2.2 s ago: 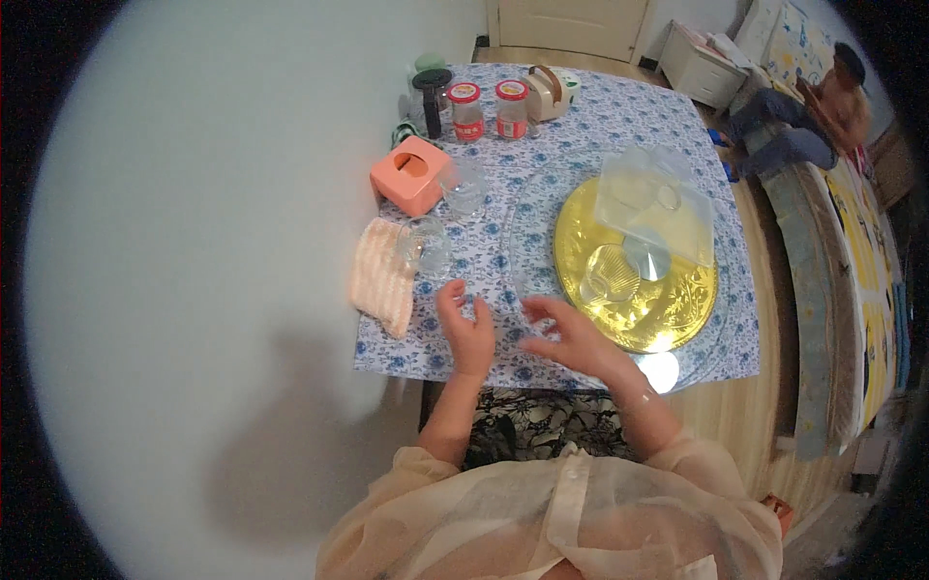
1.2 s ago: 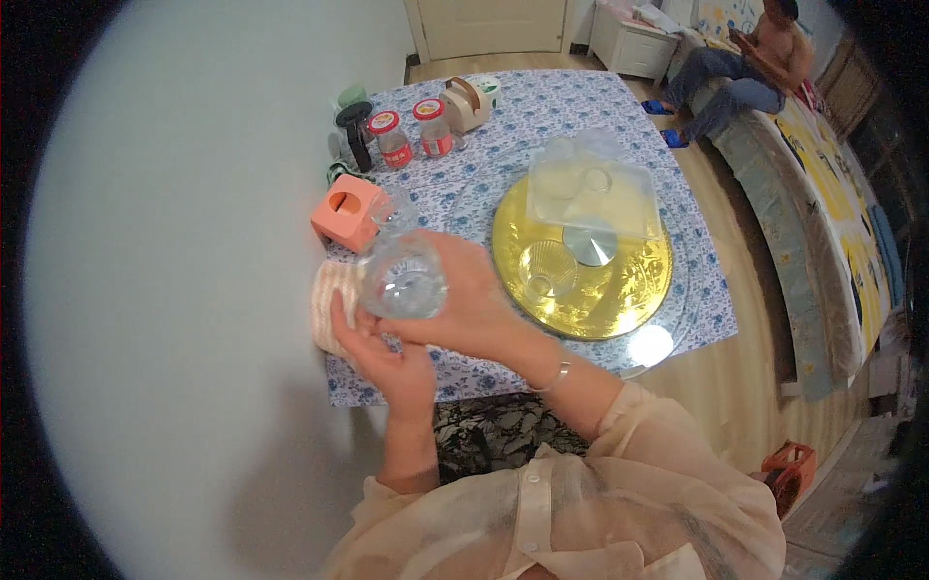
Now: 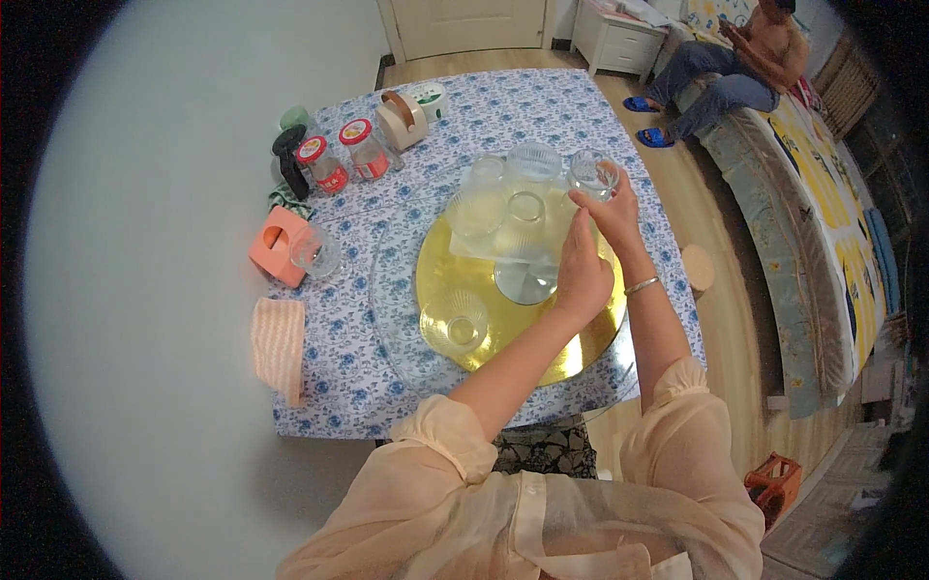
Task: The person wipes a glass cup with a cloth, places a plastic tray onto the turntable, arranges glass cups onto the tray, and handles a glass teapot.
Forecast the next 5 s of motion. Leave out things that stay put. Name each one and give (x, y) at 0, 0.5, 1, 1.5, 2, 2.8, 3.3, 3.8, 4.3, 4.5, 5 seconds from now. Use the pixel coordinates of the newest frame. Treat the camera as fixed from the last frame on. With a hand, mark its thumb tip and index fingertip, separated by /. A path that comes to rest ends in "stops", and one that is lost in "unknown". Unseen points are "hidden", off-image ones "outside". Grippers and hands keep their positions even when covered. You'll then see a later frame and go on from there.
clear glass cup: (315, 254) (315, 254) (315, 254) (315, 254) (317, 253) (564, 257) (603, 219) (594, 220) stops
left hand: (596, 258)/(580, 208) (597, 271)/(589, 224) (481, 359)/(475, 324) (332, 283)/(293, 261) (328, 283)/(305, 247) (538, 322)/(510, 246) (588, 268)/(557, 213) (590, 265)/(558, 218) (584, 300)/(564, 249) (580, 326)/(566, 270) (517, 363)/(513, 321)
right hand: (572, 195)/(603, 167) (570, 191)/(601, 163) (606, 279)/(610, 233) (329, 288)/(362, 236) (310, 276)/(332, 226) (525, 288)/(577, 225) (574, 238)/(613, 202) (570, 239)/(605, 207) (583, 255)/(615, 209) (602, 265)/(631, 229) (568, 295)/(567, 287)

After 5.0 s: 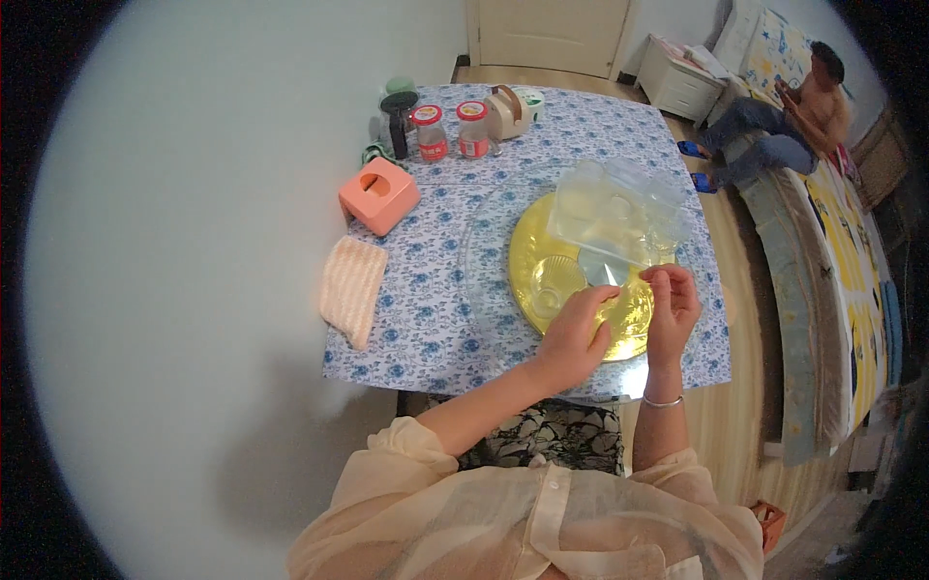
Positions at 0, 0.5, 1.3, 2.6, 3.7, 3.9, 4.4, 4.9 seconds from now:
glass teapot with black lid: (398, 120) (398, 120) (400, 112) (378, 86) (402, 276) (404, 278) (401, 275) (410, 283)
left hand: (606, 326)/(612, 288) (469, 220)/(460, 202) (410, 136)/(394, 130) (386, 105)/(389, 112) (416, 315)/(418, 320) (418, 319)/(419, 318) (425, 320)/(422, 315) (441, 335)/(416, 325)
right hand: (656, 274)/(655, 269) (457, 206)/(457, 205) (409, 197)/(419, 194) (397, 202)/(400, 201) (520, 375)/(524, 368) (557, 351)/(565, 346) (564, 341)/(580, 325) (538, 312)/(581, 265)

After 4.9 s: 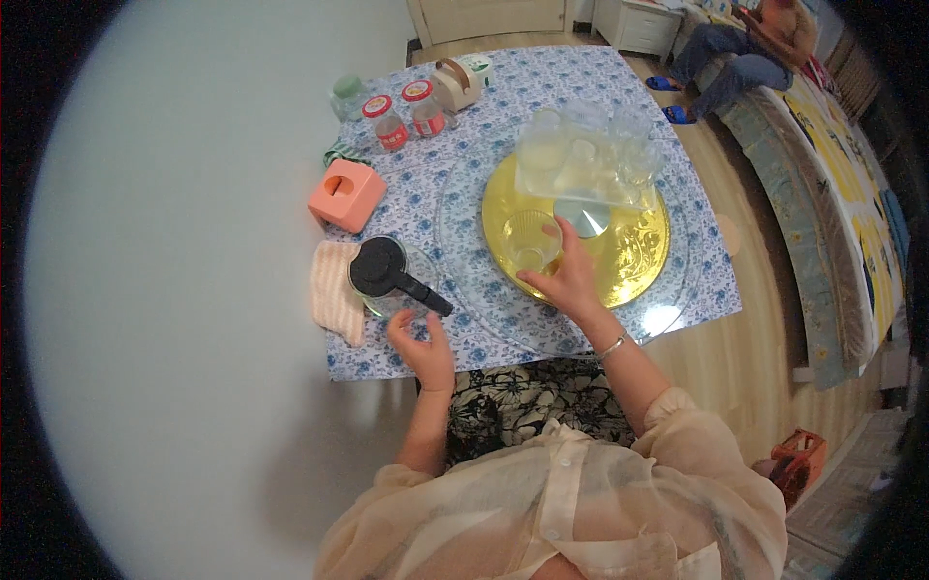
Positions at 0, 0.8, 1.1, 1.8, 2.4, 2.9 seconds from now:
glass teapot with black lid: (386, 275) (386, 275) (386, 275) (376, 279) (605, 267) (616, 235)
ribbed clear glass cup: (531, 242) (524, 224) stops
left hand: (431, 317)/(406, 312) (517, 266)/(481, 232) (471, 317)/(448, 292) (390, 328)/(350, 314) (563, 351)/(546, 305) (590, 302)/(580, 254)
right hand: (522, 274)/(557, 218) (528, 253)/(551, 194) (542, 287)/(559, 250) (412, 291)/(417, 270) (654, 283)/(653, 257) (658, 241)/(655, 225)

